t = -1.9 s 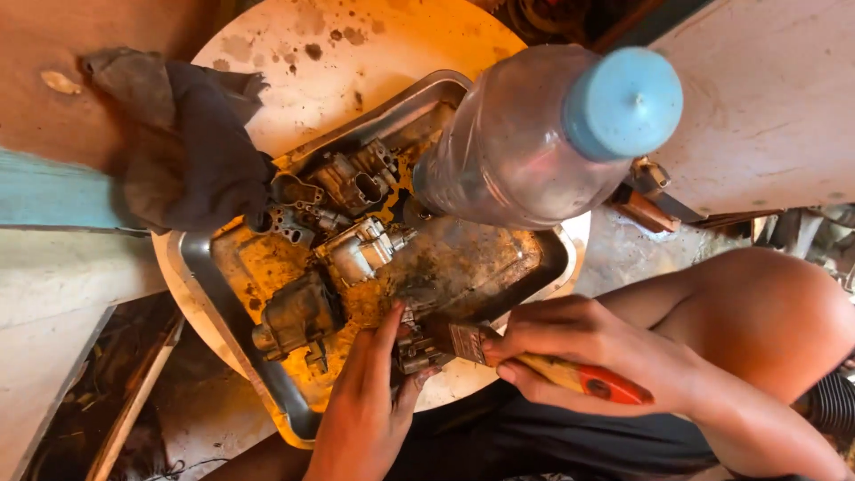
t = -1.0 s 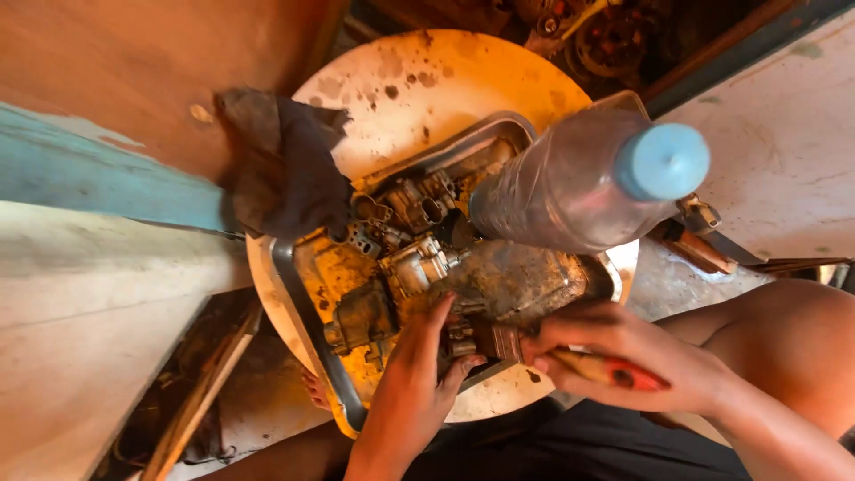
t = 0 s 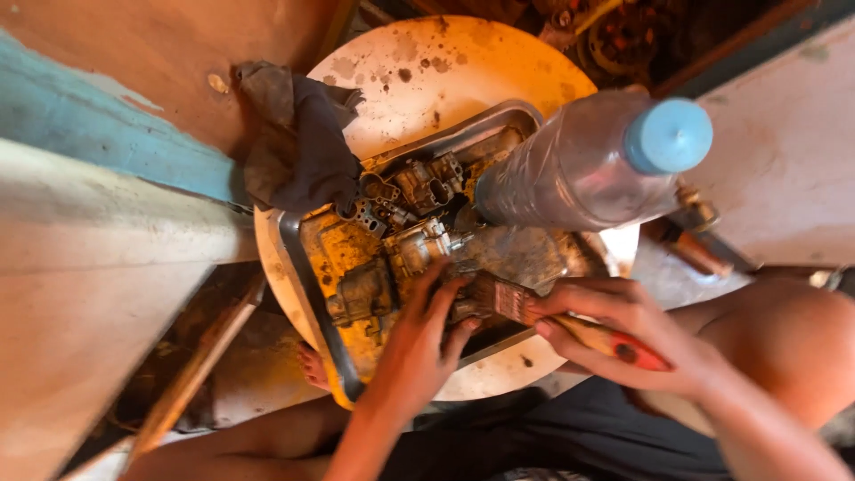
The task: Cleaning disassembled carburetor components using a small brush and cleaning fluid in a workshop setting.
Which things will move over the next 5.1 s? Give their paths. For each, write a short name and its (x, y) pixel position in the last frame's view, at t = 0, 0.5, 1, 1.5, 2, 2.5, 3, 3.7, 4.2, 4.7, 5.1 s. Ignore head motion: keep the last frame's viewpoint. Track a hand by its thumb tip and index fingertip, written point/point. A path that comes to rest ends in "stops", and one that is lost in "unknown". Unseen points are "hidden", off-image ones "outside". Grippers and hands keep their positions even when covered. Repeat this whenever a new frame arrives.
paintbrush with red-tipped wooden handle: (572, 325) (574, 343) (564, 342) (560, 333) (552, 339) (549, 350) (550, 362) (550, 351) (559, 347) (547, 371) (543, 348)
left hand: (471, 326)/(464, 279) (472, 324)/(468, 284) (466, 323)/(464, 286) (467, 321)/(462, 282) (468, 328)/(459, 286) (462, 328)/(455, 285) (457, 324)/(449, 278) (453, 341)/(456, 295) (455, 340)/(459, 298) (447, 340)/(455, 294) (453, 334)/(451, 293)
right hand: (540, 333)/(527, 320) (535, 353)/(533, 349) (528, 349)/(528, 357) (528, 334)/(528, 349) (524, 337)/(527, 350) (519, 350)/(511, 358) (513, 369)/(525, 382) (518, 369)/(523, 364) (527, 357)/(528, 352) (520, 388)/(528, 390) (515, 357)/(510, 357)

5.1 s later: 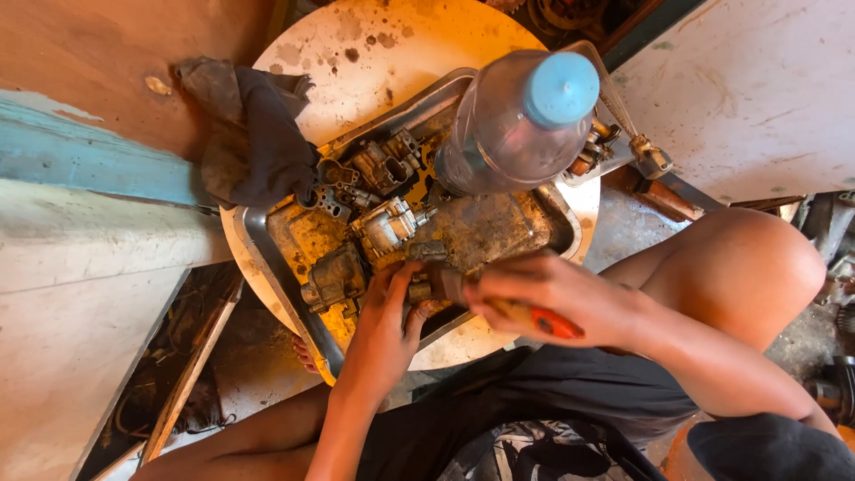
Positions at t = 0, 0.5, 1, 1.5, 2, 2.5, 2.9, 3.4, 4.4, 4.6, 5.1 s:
paintbrush with red-tipped wooden handle: (501, 306) (504, 325) (501, 312) (492, 321) (501, 298) (499, 327) (497, 318) (490, 306) (484, 324) (485, 337) (498, 303)
dirty carburetor body with round bores: (425, 277) (429, 276) (424, 277) (424, 277) (421, 277) (424, 273) (419, 274) (423, 293) (430, 286) (436, 279) (447, 276)
left hand: (427, 305)/(421, 266) (421, 306)/(418, 265) (423, 303)/(416, 264) (419, 311)/(411, 265) (422, 304)/(415, 264) (418, 304)/(413, 264) (418, 306)/(402, 260) (414, 288)/(397, 258) (404, 271)/(416, 231) (409, 278)/(414, 239) (450, 305)/(431, 242)
right hand: (475, 317)/(471, 317) (474, 343)/(482, 339) (473, 329)/(461, 318) (467, 334)/(468, 333) (474, 311)/(466, 305) (469, 345)/(482, 347) (473, 336)/(471, 336) (465, 315)/(456, 311) (464, 338)/(476, 341) (463, 348)/(470, 352) (471, 304)/(472, 316)

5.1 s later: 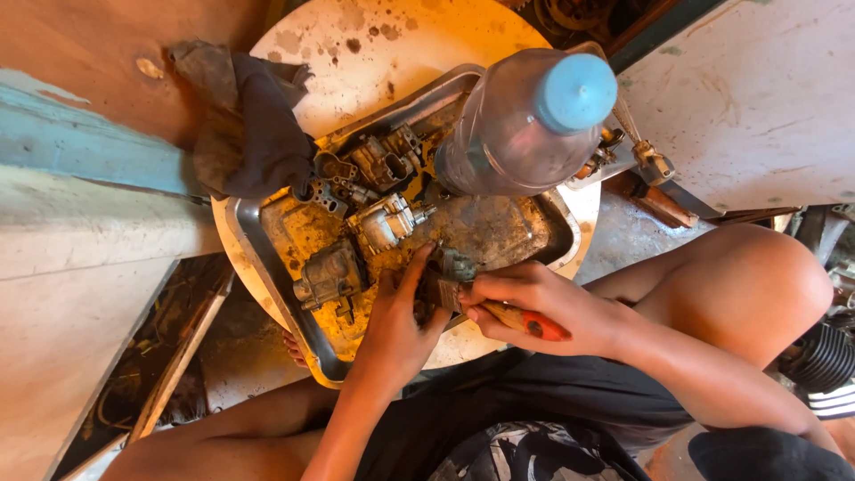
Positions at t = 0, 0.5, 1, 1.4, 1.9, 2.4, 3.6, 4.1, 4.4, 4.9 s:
paintbrush with red-tipped wooden handle: (497, 310) (513, 271) (508, 300) (508, 278) (507, 273) (487, 330) (488, 308) (505, 272) (496, 282) (482, 295)
dirty carburetor body with round bores: (444, 278) (436, 280) (416, 282) (420, 280) (424, 276) (432, 283) (422, 286) (412, 288) stops
left hand: (446, 307)/(428, 243) (440, 306)/(397, 258) (432, 320)/(395, 288) (432, 316)/(392, 281) (436, 299)/(393, 254) (430, 308)/(396, 257) (431, 314)/(415, 258) (418, 321)/(415, 263) (415, 319)/(418, 269) (414, 318)/(406, 258)
right hand: (469, 310)/(469, 322) (487, 270)/(484, 276) (474, 307)/(474, 309) (480, 286)/(472, 276) (480, 281)/(475, 278) (456, 348)/(464, 348) (452, 315)/(462, 316) (476, 274)/(469, 274) (470, 293)/(463, 292) (467, 301)/(443, 298)

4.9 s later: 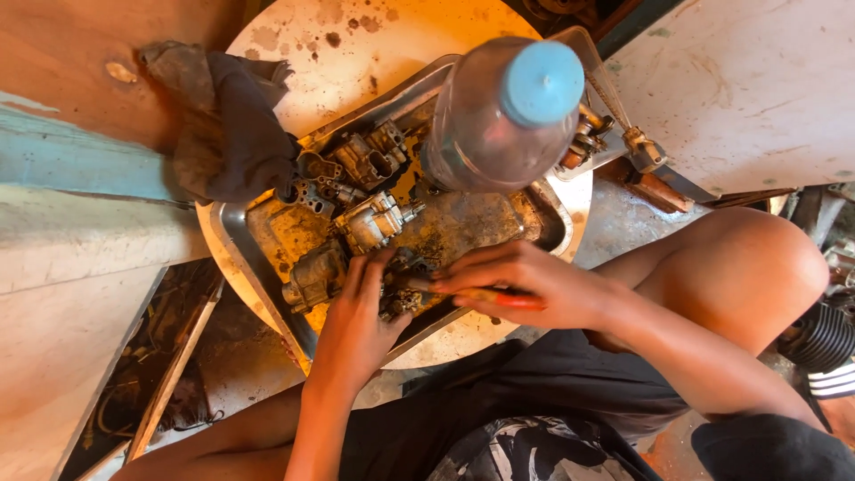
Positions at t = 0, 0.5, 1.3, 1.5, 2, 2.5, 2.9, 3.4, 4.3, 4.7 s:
paintbrush with red-tipped wooden handle: (470, 291) (471, 300) (481, 288) (486, 265) (482, 271) (495, 291) (497, 305) (484, 308) (504, 309) (512, 286)
dirty carburetor body with round bores: (403, 287) (404, 292) (409, 288) (410, 288) (408, 285) (401, 290) (399, 312) (407, 319) (397, 325) (397, 321)
left hand: (406, 316)/(395, 255) (410, 319)/(400, 263) (440, 317)/(401, 258) (448, 310)/(391, 256) (447, 286)/(383, 254) (387, 282)/(375, 260) (372, 284)/(362, 265) (406, 293)/(407, 289) (372, 299)/(376, 268) (368, 300)/(375, 277)
right hand: (455, 298)/(430, 297) (457, 301)/(435, 306) (461, 292)/(454, 304) (464, 265)/(455, 270) (465, 281)/(459, 288) (469, 301)/(462, 309) (466, 322)/(459, 328) (457, 315)/(455, 329) (475, 310)/(466, 320) (484, 289)/(478, 303)

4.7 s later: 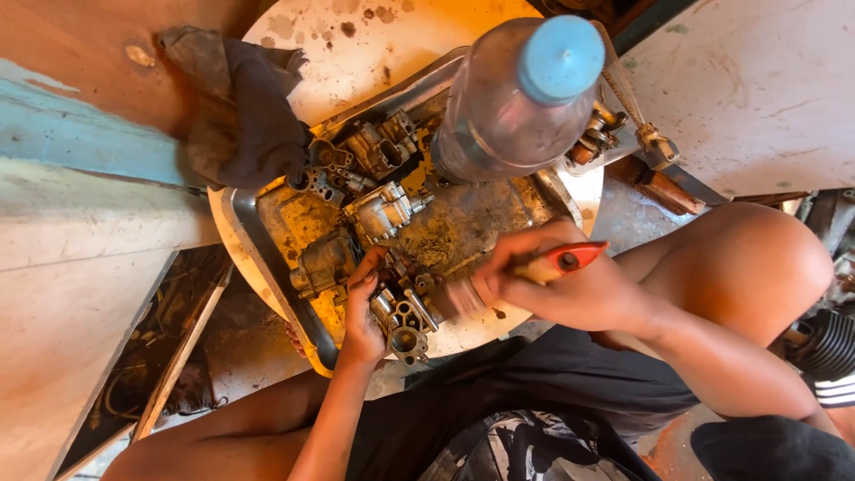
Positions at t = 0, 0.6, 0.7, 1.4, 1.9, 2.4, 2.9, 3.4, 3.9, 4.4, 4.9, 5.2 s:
paintbrush with red-tipped wooden handle: (521, 274) (505, 314) (487, 319) (518, 316) (485, 316) (491, 321) (511, 334) (505, 333) (499, 337) (500, 334) (509, 327) (518, 316)
dirty carburetor body with round bores: (403, 310) (396, 311) (393, 319) (395, 313) (391, 321) (379, 314) (384, 320) (396, 311) (405, 308) stops
left hand: (375, 287)/(383, 266) (357, 282)/(372, 246) (357, 281)/(374, 244) (367, 265)/(378, 241) (365, 270)/(375, 242) (348, 295)/(357, 263) (354, 279)/(368, 247) (363, 297)/(387, 268) (384, 300)/(401, 276) (377, 299)/(394, 265) (375, 287)/(396, 262) (366, 287)/(389, 261)
right hand: (493, 276)/(486, 290) (483, 322)/(455, 321) (474, 329)/(443, 319) (499, 309)/(482, 320) (470, 320)/(453, 313) (486, 320)/(451, 320) (489, 342)/(465, 346) (500, 338)/(455, 320) (493, 351)/(460, 322) (494, 350)/(465, 322) (497, 338)/(475, 314) (499, 323)/(478, 301)

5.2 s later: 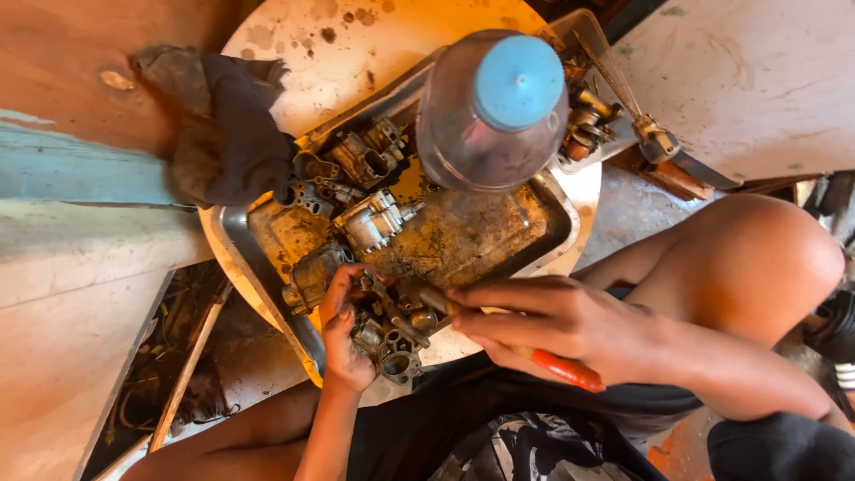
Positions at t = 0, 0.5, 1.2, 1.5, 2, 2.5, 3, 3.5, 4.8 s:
paintbrush with red-tipped wooden handle: (501, 338) (500, 338) (499, 337) (486, 326) (476, 345) (463, 375) (471, 368) (479, 378) (483, 396)
dirty carburetor body with round bores: (394, 329) (395, 324) (381, 326) (399, 321) (389, 291) (391, 281) (398, 296) (408, 294) (391, 300)
left hand: (353, 305)/(378, 274) (352, 298)/(377, 275) (335, 293)/(368, 281) (347, 265)/(374, 252) (335, 292)/(374, 258) (310, 284)/(347, 241) (329, 280)/(367, 245) (342, 277)/(374, 246) (362, 262)/(409, 250)
right hand: (483, 345)/(459, 324) (483, 346)/(475, 334) (452, 347)/(420, 315) (436, 325)/(428, 336) (441, 347)/(439, 370) (432, 383)/(421, 393) (440, 373)/(426, 377) (448, 377)/(439, 386) (454, 402)/(438, 408)

